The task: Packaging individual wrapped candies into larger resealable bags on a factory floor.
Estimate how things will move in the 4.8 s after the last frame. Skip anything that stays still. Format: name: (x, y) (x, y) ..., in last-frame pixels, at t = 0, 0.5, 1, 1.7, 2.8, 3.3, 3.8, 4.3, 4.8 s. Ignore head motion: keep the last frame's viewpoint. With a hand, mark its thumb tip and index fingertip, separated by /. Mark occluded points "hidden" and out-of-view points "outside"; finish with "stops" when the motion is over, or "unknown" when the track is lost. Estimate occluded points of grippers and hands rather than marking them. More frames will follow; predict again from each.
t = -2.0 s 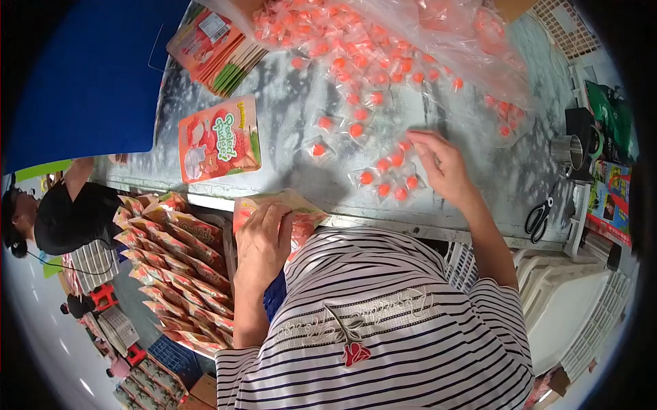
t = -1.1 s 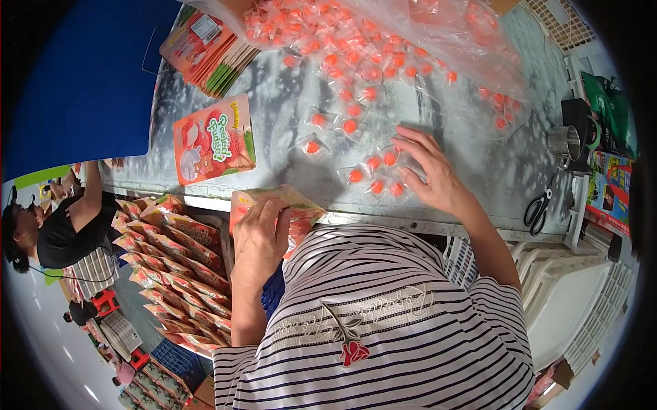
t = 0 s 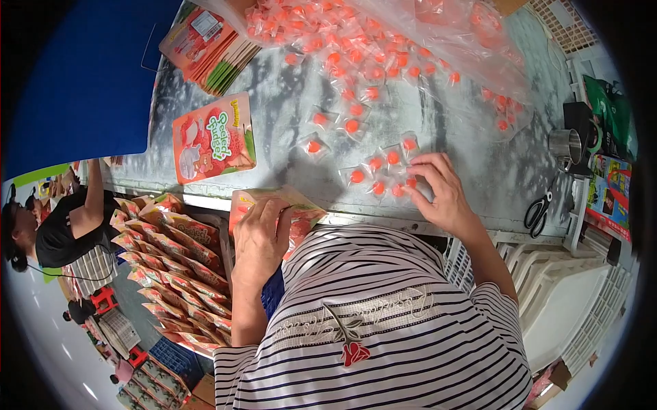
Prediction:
red Peeled Fudge pouch: (277, 213) (277, 216) (278, 214) (291, 186) (303, 161) (289, 172) (219, 205) (222, 191) (226, 191)
handful of wrapped red candies: (385, 175) (385, 175) (375, 180) (362, 157) hidden hidden hidden hidden hidden
single wrapped red candy: (410, 143) (428, 102) stops
handful of wrapped red candies: (339, 119) (339, 119) (339, 119) (339, 119) (339, 119) (339, 119) (339, 119) (345, 137) (343, 151)
left hand: (288, 214)/(284, 208) (288, 217)/(284, 211) (293, 212)/(289, 208) (327, 206)/(322, 189) (357, 188)/(355, 176) (305, 193)/(300, 178) (163, 203)/(165, 205) (195, 191)/(192, 189) (199, 196)/(194, 194)
right hand: (410, 188)/(411, 172) (434, 124)/(431, 108) (360, 210)/(350, 163) (365, 120)/(348, 131) (351, 123)/(349, 80) (341, 202)/(334, 126) (326, 222)/(313, 195) (335, 179)/(329, 145) (357, 160)/(353, 126)

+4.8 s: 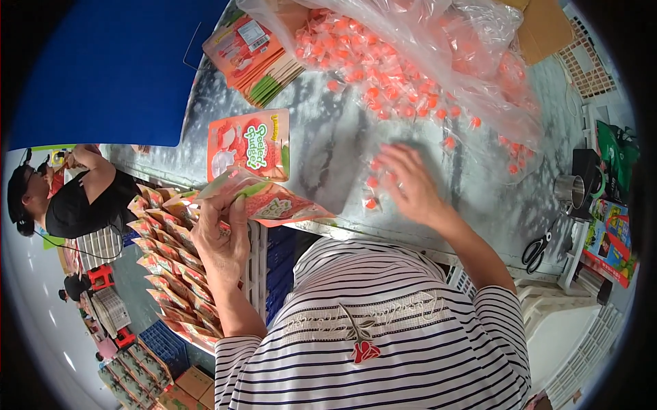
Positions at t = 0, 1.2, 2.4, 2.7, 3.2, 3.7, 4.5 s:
red Peeled Fudge pouch: (265, 201) (360, 189) (339, 187) (342, 192) (306, 192) (271, 189) (272, 189)
handful of wrapped red candies: (375, 182) (374, 138) (348, 170) hidden hidden hidden hidden
handful of wrapped red candies: hidden hidden hidden hidden (398, 150) (430, 158) (430, 158)
left hand: (239, 201)/(234, 198) (374, 203)/(373, 191) (365, 209)/(368, 195) (357, 220)/(358, 208) (288, 200)/(284, 198) (245, 199)/(244, 198) (245, 196)/(244, 196)
right hand: (380, 187)/(381, 156) (368, 115)/(356, 102) (363, 138)/(357, 128) (365, 164)/(350, 150) (416, 139)/(415, 123) (463, 135)/(456, 127) (374, 224)/(375, 210)

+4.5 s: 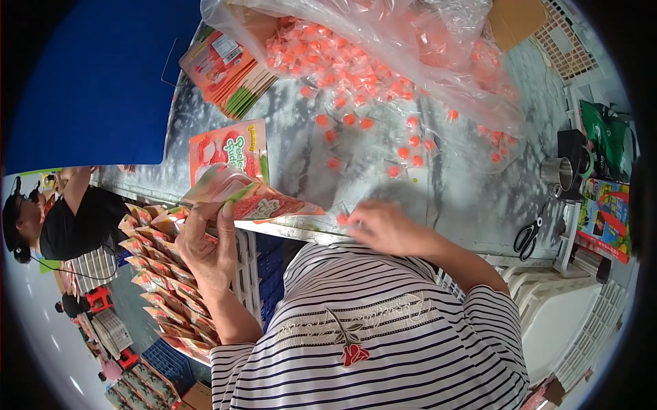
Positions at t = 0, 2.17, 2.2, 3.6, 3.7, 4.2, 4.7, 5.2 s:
red Peeled Fudge pouch: (251, 199) (316, 209) (319, 209) (328, 203) (330, 203) (334, 207) (332, 211) (314, 181)
handful of wrapped red candies: (411, 154) (340, 193) (340, 193) hidden hidden hidden hidden hidden
left hand: (225, 208)/(224, 208) (336, 246)/(329, 223) (332, 246)/(324, 221) (279, 195)/(305, 194) (281, 193)/(305, 194) (277, 184)/(301, 196) (317, 197)/(319, 190) (313, 204)/(258, 174)
right hand: (358, 225)/(358, 212) (372, 231)/(362, 222) (373, 232)/(364, 225) (359, 187)/(363, 152) (362, 186)/(359, 181) (363, 168)/(352, 165) (344, 183)/(334, 180) (338, 146)/(336, 160)

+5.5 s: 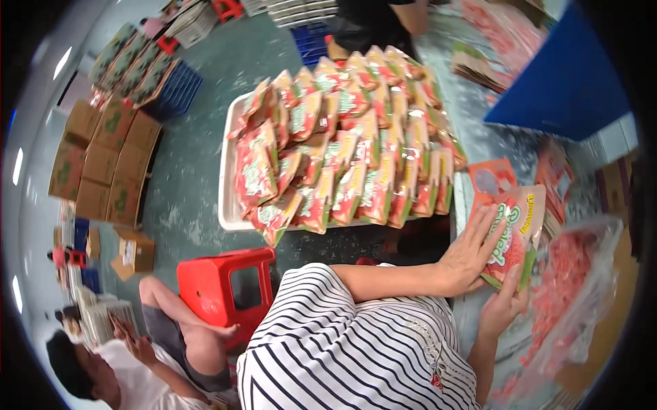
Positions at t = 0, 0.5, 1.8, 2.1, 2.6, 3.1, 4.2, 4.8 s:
red Peeled Fudge pouch: (507, 238) (418, 171) hidden hidden hidden hidden hidden hidden
red Peeled Fudge pouch: (493, 179) (493, 179) (493, 179) (493, 179) (488, 194) (482, 264) (467, 271) (469, 276)
left hand: (486, 276)/(502, 217) (393, 196)/(386, 147) (313, 132)/(295, 108) (431, 173)/(437, 146) (482, 241)/(487, 234) (474, 300)/(469, 302) (456, 303)/(467, 303) (459, 304)/(472, 302)
right hand: (515, 268)/(501, 267) (462, 191)/(451, 186) (428, 213)/(419, 210) (475, 277)/(466, 272) (474, 319)/(467, 310) (491, 295)/(482, 292) (474, 300)/(476, 297) (492, 297)/(510, 286)

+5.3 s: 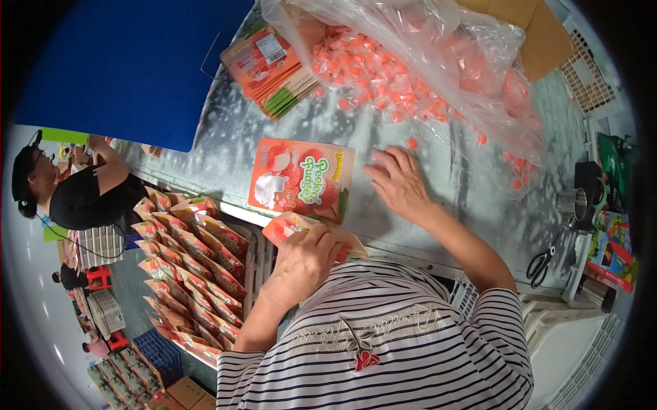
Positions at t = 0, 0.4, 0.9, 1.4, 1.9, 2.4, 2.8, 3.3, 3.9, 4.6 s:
red Peeled Fudge pouch: (311, 236) (315, 234) (317, 223) (308, 222) (312, 226) (283, 247) (278, 249) (317, 223) (339, 215) (328, 205)
handful of wrapped red candies: (383, 165) (386, 182) (410, 189) (392, 199) (401, 181) (410, 161) (405, 176) (398, 199) (411, 190) hidden
left hand: (333, 248)/(333, 241) (338, 244)/(339, 237) (338, 228)/(343, 218) (336, 232)/(338, 218) (373, 241)/(356, 225) (319, 253)/(317, 245) (298, 248)/(291, 240) (372, 240)/(362, 227) (394, 228)/(390, 220) (396, 215)/(383, 213)
right hand: (373, 189)/(369, 166) (382, 193)/(381, 156) (405, 184)/(403, 178) (389, 204)/(388, 197) (374, 196)/(374, 192) (396, 162)/(396, 161) (360, 235)/(360, 221) (379, 186)/(381, 193) (376, 179)/(378, 191) (384, 172)/(376, 177)

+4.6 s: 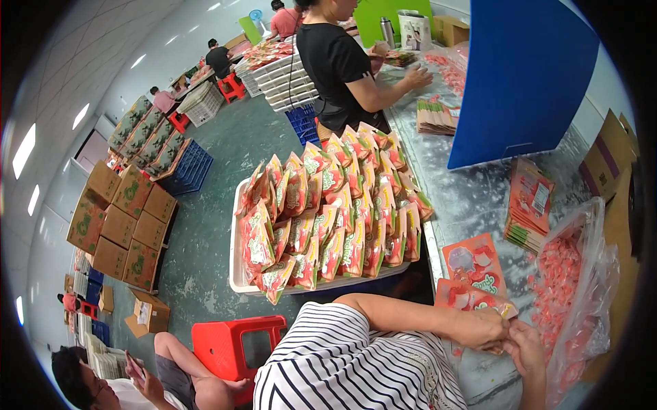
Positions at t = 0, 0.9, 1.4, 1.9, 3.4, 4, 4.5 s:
red Peeled Fudge pouch: (474, 304) (485, 295) (486, 304) (479, 303) (477, 295) (477, 298) (486, 309)
handful of wrapped red candies: hidden hidden hidden (519, 315) (498, 320) (494, 348) (517, 348)
left hand: (493, 350)/(490, 342) (481, 305)/(488, 302) (477, 335)/(484, 331) (472, 318)/(476, 313) (475, 301)/(476, 297) (474, 305)/(477, 302) (480, 334)/(488, 328)
right hand: (512, 326)/(504, 323) (483, 333)/(488, 330) (480, 336)/(479, 328) (519, 322)/(527, 313) (497, 320)/(514, 305) (482, 347)/(504, 335) (527, 333)/(527, 332)

